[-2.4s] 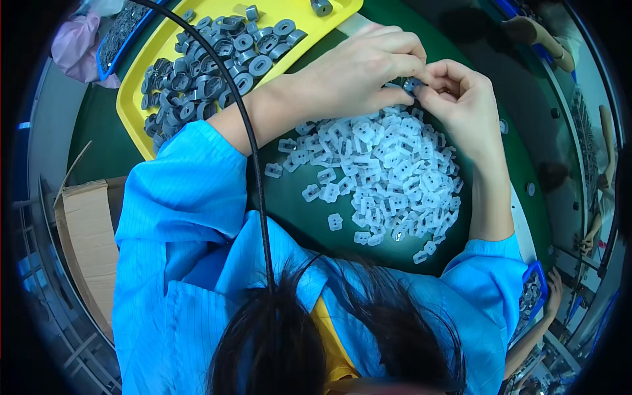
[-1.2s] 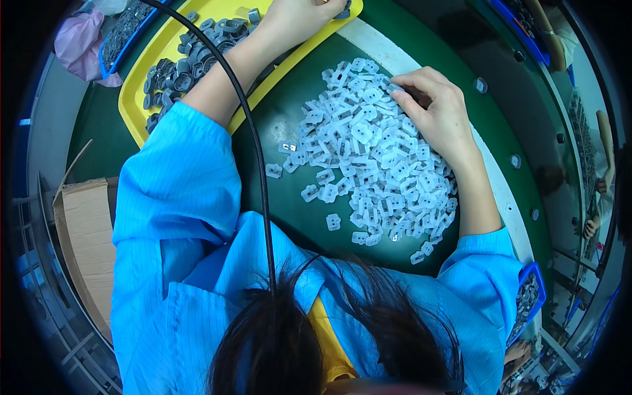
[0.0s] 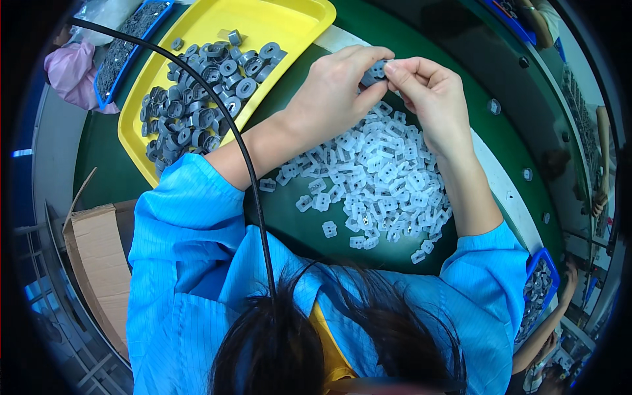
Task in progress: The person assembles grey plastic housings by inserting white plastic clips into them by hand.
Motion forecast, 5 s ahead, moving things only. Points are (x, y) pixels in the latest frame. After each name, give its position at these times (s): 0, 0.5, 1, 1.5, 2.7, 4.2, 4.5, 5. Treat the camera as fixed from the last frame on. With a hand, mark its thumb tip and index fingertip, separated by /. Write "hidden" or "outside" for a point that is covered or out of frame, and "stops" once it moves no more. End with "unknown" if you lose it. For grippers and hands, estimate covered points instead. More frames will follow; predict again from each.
grey plastic housing: (373, 73) (374, 75) (383, 67) (388, 83) (528, 198) stops
grey plastic housing: hidden hidden (371, 76) hidden (330, 52) (384, 89) (417, 74) (442, 64)
left hand: (384, 84)/(389, 56) (382, 89)/(390, 56) (370, 81)/(391, 48) (380, 97)/(403, 70) (353, 63)/(358, 53) (383, 92)/(417, 61) (385, 98)/(419, 74) (258, 20)/(240, 6)
right hand: (387, 66)/(384, 76) (386, 73)/(393, 71) (388, 76)/(395, 74) (394, 75)/(387, 71) (370, 84)/(386, 87) (392, 76)/(382, 71) (393, 90)/(389, 80) (443, 64)/(446, 58)

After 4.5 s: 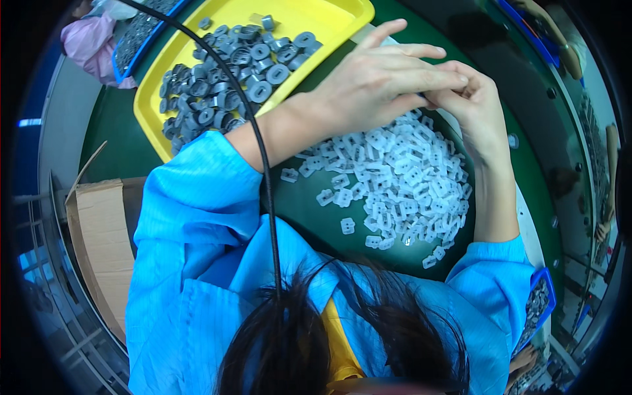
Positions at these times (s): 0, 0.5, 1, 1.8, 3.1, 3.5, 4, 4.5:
grey plastic housing: (451, 85) (472, 76) (554, 210) stops
grey plastic housing: hidden hidden hidden (409, 72) (443, 74) (480, 78) (498, 102) (498, 102)
grey plastic housing: hidden hidden hidden hidden hidden (379, 78) (411, 69) (419, 58)
white plastic clip: hidden hidden (392, 85) (427, 69) hidden hidden hidden hidden
left hand: (417, 103)/(453, 84) (293, 9)/outside (311, 20)/(306, 7) (409, 90)/(415, 60) (392, 91)/(424, 59) (378, 106)/(394, 80) (400, 75)/(402, 59) (394, 55)/(409, 61)
right hand: (425, 96)/(422, 85) (470, 75)/(474, 70) (408, 83)/(406, 73) (435, 74)/(434, 74) (444, 73)/(438, 62) (462, 66)/(463, 56) (425, 75)/(426, 69) (437, 72)/(432, 66)

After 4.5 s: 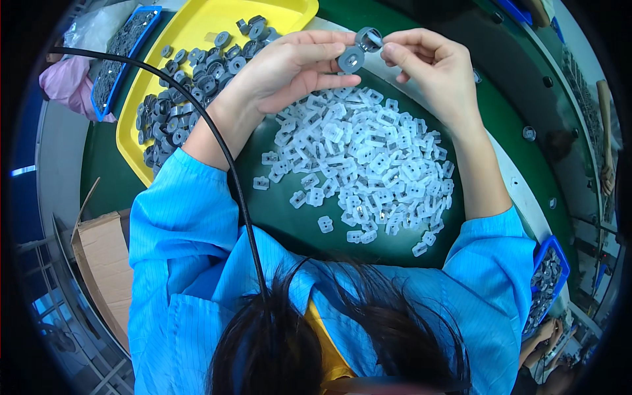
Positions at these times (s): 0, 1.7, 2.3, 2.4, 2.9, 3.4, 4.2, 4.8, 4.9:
grey plastic housing: (368, 39) (372, 48) (381, 65) (379, 66) (373, 59) (392, 50) (472, 79) stops
grey plastic housing: (351, 60) (337, 55) (346, 68) (344, 65) (342, 53) (335, 36) (336, 34) (356, 52) (360, 53)
white plastic clip: hidden (378, 48) (383, 65) (379, 66) hidden hidden hidden hidden hidden
white plastic clip: hidden hidden hidden hidden hidden hidden (356, 77) (367, 51) (370, 51)
left hand: (339, 42)/(361, 44) (366, 67)/(370, 33) (373, 77)/(383, 45) (371, 80)/(382, 49) (369, 70)/(378, 47) (346, 32)/(356, 21) (328, 24)/(350, 20) (352, 40)/(369, 39) (354, 39)/(367, 35)
right hand: (389, 49)/(384, 44) (384, 51)/(391, 46) (389, 56)/(383, 52) (390, 62)/(384, 58) (381, 59)/(377, 49) (394, 52)/(397, 37) (365, 76)/(369, 72) (369, 52)/(375, 43) (369, 53)/(370, 42)

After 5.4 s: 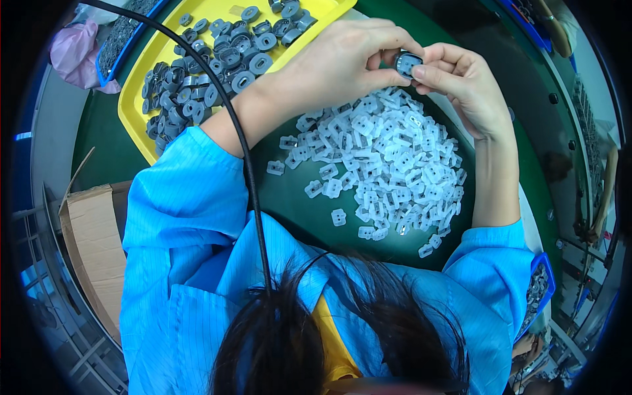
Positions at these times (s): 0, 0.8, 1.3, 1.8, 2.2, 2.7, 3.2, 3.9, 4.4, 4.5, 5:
grey plastic housing: (408, 64) (457, 54) (524, 141) stops
grey plastic housing: hidden hidden hidden (377, 6) (404, 48) (409, 63) (417, 55) (517, 125) stops
grey plastic housing: hidden hidden hidden (357, 31) (386, 53) (386, 54) (385, 55) (349, 11) (389, 43) (394, 51) (401, 64)
white plastic clip: hidden (371, 54) (373, 54) (396, 74) (402, 47) (406, 63) hidden hidden hidden hidden hidden
white plastic clip: hidden hidden hidden hidden hidden hidden hidden (376, 39) (398, 41) (395, 50) hidden
left hand: (399, 79)/(418, 50) outside outside (374, 20)/(375, 16) (402, 65)/(404, 33) (406, 74)/(421, 42) (412, 79)/(430, 48) (354, 11)/(357, 4) (393, 62)/(396, 30) (396, 69)/(396, 38) (405, 76)/(418, 50)
right hand: (412, 67)/(411, 62) (459, 59)/(462, 49) (374, 59)/(375, 44) (403, 79)/(406, 68) (408, 49)/(409, 48) (413, 58)/(406, 53) (418, 61)/(413, 46) (385, 48)/(384, 41) (406, 46)/(406, 44) (402, 54)/(405, 50) (407, 60)/(401, 54)

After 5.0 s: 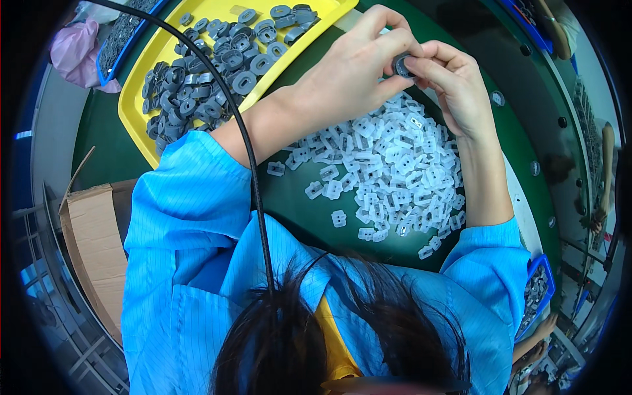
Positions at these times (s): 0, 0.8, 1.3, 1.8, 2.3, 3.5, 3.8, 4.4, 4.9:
grey plastic housing: (403, 65) (439, 51) (541, 193) stops
grey plastic housing: hidden hidden (312, 2) (405, 47) (409, 46) (418, 53) (456, 61) hidden hidden
grey plastic housing: hidden hidden hidden (384, 48) (383, 51) (402, 54) (387, 29) (416, 43) (411, 60)
white plastic clip: hidden hidden hidden hidden hidden (383, 74) (383, 74) (410, 43) hidden
left hand: (407, 77)/(419, 52) (363, 17)/outside outside (402, 62)/(402, 40) (403, 60)/(401, 35) (393, 29)/(404, 37) (374, 18)/(392, 16) (390, 30)/(408, 29) (409, 47)/(410, 43)
right hand: (409, 62)/(403, 56) (442, 52)/(438, 42) (397, 76)/(387, 65) (419, 63)/(421, 66) (414, 51)/(417, 49) (418, 59)/(419, 41) (453, 58)/(459, 49) (417, 49)/(420, 45) (411, 54)/(411, 47)

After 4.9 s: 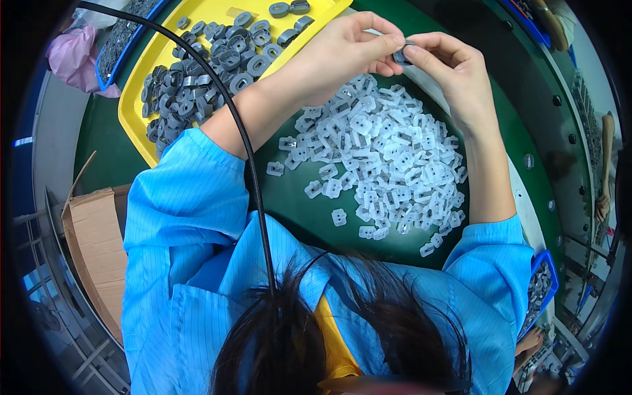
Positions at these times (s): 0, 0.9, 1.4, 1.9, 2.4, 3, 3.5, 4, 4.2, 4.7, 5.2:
grey plastic housing: (403, 54) (432, 49) (513, 115) stops
grey plastic housing: hidden (295, 8) outside (372, 35) (368, 29) (395, 48) (398, 55) (398, 67) (409, 60) (446, 40) (471, 61)
grey plastic housing: hidden (275, 12) (313, 23) (353, 41) (349, 37) (377, 59) (381, 63) (375, 64) (380, 59) (388, 28) (386, 44)
white plastic clip: hidden hidden hidden hidden hidden (401, 47) (401, 55) (398, 67) (407, 60) hidden hidden
left hand: (403, 43)/(405, 39) (380, 39)/(392, 12) (314, 5)/outside (372, 51)/(373, 23) (368, 46)/(367, 21) (393, 64)/(393, 31) (402, 75)/(409, 41) (390, 86)/(410, 57) (412, 58)/(419, 37) (379, 25)/(392, 22) (395, 64)/(398, 37)
right hand: (406, 50)/(406, 43) (437, 53)/(431, 44) (395, 64)/(393, 54) (396, 71)/(396, 63) (386, 83)/(371, 69) (407, 50)/(408, 48) (405, 56)/(402, 51) (402, 74)/(402, 65) (417, 57)/(410, 43) (452, 43)/(450, 32) (405, 86)/(426, 90)

